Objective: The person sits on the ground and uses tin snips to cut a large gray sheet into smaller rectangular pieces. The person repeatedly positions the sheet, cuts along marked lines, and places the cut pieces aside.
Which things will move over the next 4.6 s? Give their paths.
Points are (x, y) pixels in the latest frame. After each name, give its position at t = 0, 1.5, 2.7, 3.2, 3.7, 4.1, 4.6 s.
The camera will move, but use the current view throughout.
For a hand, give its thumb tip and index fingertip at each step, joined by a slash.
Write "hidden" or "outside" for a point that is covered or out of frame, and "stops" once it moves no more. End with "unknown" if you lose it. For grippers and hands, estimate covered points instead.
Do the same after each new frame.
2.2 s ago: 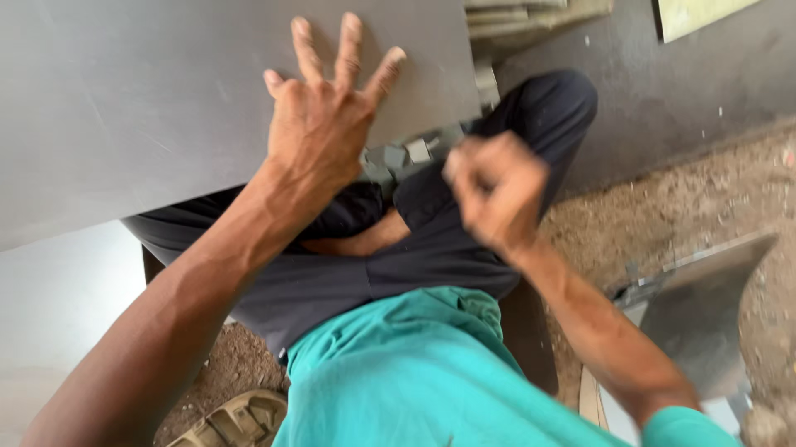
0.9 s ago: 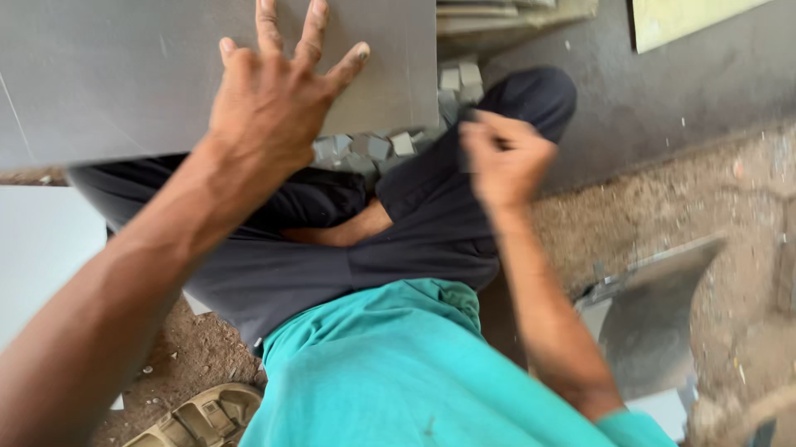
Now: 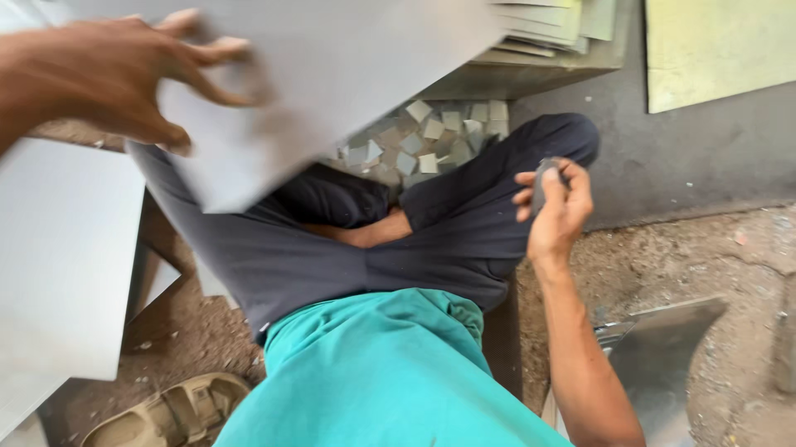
gray metal sheet: (311, 62) (257, 92) (202, 83) (193, 82) (208, 86) (220, 90) hidden
small dark metal scribing tool: (545, 183) (431, 112) (451, 139) (365, 216) (544, 133) (417, 65) (485, 160)
left hand: (192, 134)/(278, 90) (326, 141)/(364, 80) (242, 144)/(307, 87) (272, 144)/(305, 87) unknown
right hand: (550, 172)/(548, 162) (415, 105)/(412, 100) (450, 127)/(456, 109) (365, 205)/(351, 196) (560, 119)/(540, 98) (417, 58)/(412, 42) (472, 176)/(473, 172)

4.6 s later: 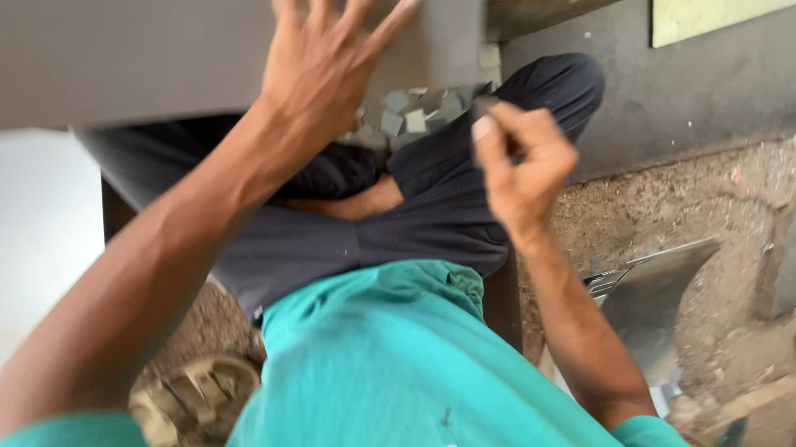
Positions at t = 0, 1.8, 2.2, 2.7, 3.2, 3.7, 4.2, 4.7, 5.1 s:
gray metal sheet: hidden (187, 11) (265, 29) (161, 53) (177, 56) (219, 61) (216, 65) (207, 59) (214, 64)
small dark metal scribing tool: (489, 114) hidden (467, 133) (419, 37) (361, 221) (444, 50) (444, 55) (512, 77) (442, 86)

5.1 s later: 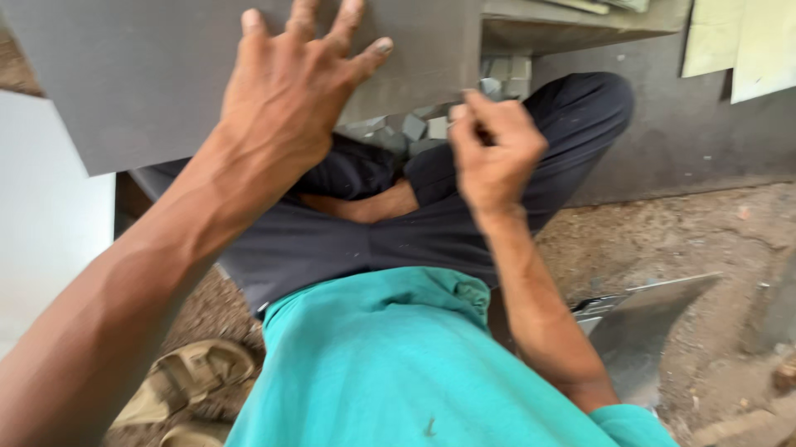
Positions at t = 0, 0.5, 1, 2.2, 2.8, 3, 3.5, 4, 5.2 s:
gray metal sheet: (243, 56) (177, 44) (151, 60) (42, 144) (25, 175) stops
small dark metal scribing tool: (474, 114) (452, 73) hidden (297, 147) (254, 181) (362, 166) (562, 128) (552, 29) (567, 113)
left hand: (315, 100)/(383, 43) (185, 126)/(282, 76) (220, 128)/(300, 78) (133, 263)/(144, 269) (95, 169)/(111, 150) unknown
right hand: (442, 111)/(450, 100) (454, 85)/(457, 64) unknown

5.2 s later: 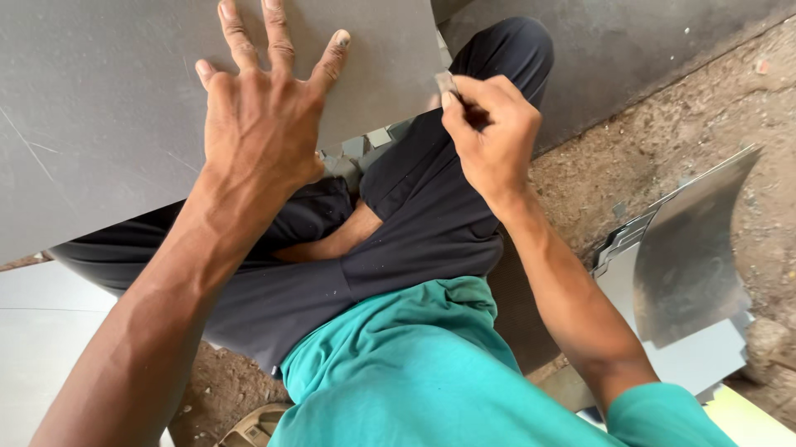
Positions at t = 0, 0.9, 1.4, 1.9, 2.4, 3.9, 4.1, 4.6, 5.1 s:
gray metal sheet: (174, 87) (130, 112) (165, 102) (148, 100) (179, 90) (182, 138) (191, 124) (176, 124) (167, 128)
small dark metal scribing tool: (450, 91) (381, 23) (471, 91) (403, 139) hidden (387, 177) (421, 93) (490, 83) (339, 163)
left hand: (309, 158)/(343, 35) (271, 176)/(317, 57) (298, 144)/(339, 15) (276, 145)/(321, 28) (210, 175)/(275, 70) (270, 169)/(295, 75) (272, 164)/(300, 62) (267, 170)/(299, 72) (282, 175)/(290, 67)
right hand: (455, 96)/(458, 82) (402, 27)/(402, 22) (484, 106)/(468, 80) (398, 124)/(410, 132) (399, 4)/(383, 5) (394, 194)/(390, 186) (428, 104)/(430, 91) (472, 58)/(467, 48) (321, 148)/(332, 149)

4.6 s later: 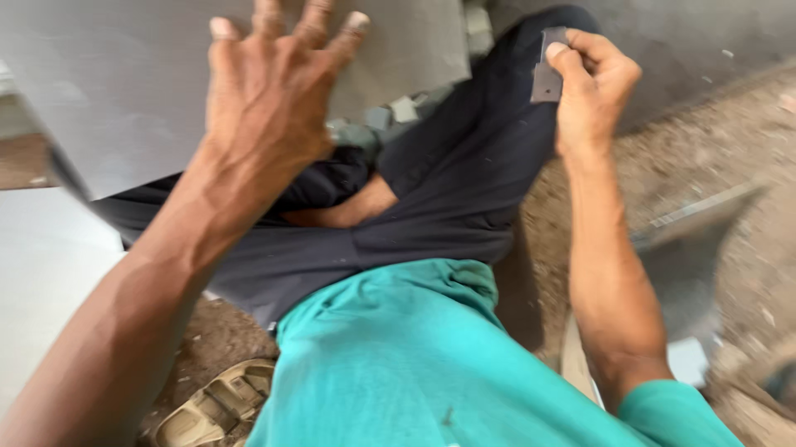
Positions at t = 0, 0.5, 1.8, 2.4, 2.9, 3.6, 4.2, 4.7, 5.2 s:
gray metal sheet: (224, 56) (214, 59) (113, 68) (136, 75) (158, 84) (187, 70) (175, 65) (180, 61) (185, 58)
small dark metal scribing tool: (549, 66) (392, 122) (368, 119) (545, 1) (406, 69) (373, 119) (494, 121) (474, 92) (391, 116)
left hand: (310, 118)/(361, 22) (323, 126)/(353, 15) (243, 109)/(283, 34) (302, 113)/outside (282, 123)/(340, 45) (338, 96)/(370, 1) (336, 91)/outside (336, 82)/outside (326, 81)/outside
right hand: (536, 37)/(533, 26) (378, 104)/(388, 106) (379, 126)/(368, 91) (536, 23)/outside (416, 49)/(409, 41) (376, 102)/(379, 86) (512, 97)/(499, 89) (469, 99)/(476, 81) (394, 96)/(401, 86)

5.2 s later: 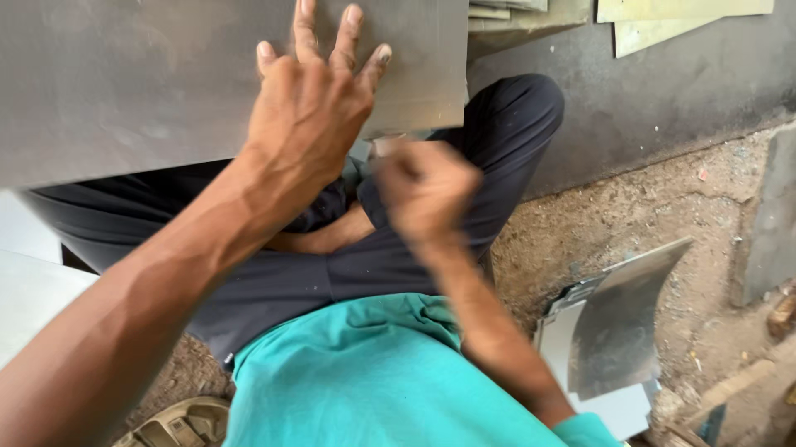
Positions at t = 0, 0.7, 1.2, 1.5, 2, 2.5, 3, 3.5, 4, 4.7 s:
gray metal sheet: (187, 75) (171, 53) (145, 86) (126, 96) (200, 106) (199, 100) (197, 99) (189, 104) (112, 87) (126, 55)
small dark metal scribing tool: (386, 151) (386, 205) (488, 130) (365, 46) (396, 180) (335, 156) (454, 132) (354, 172) (412, 170) (473, 167)
left hand: (323, 113)/(387, 41) (245, 141)/(319, 69) (235, 211)/(260, 87) (194, 169)/(259, 115) (267, 143)/(331, 66) (272, 139)/(335, 69) (275, 147)/(337, 75) (272, 149)/(333, 74) (161, 181)/(250, 104) (258, 287)/(264, 251)
right hand: (391, 134)/(397, 126) (397, 174)/(389, 169) (487, 143)/(487, 115) (385, 65)/(383, 55) (399, 202)/(391, 190) (359, 144)/(358, 138) (451, 140)/(454, 117) (365, 144)/(364, 139) (391, 70)/(384, 57) (469, 169)/(470, 153)

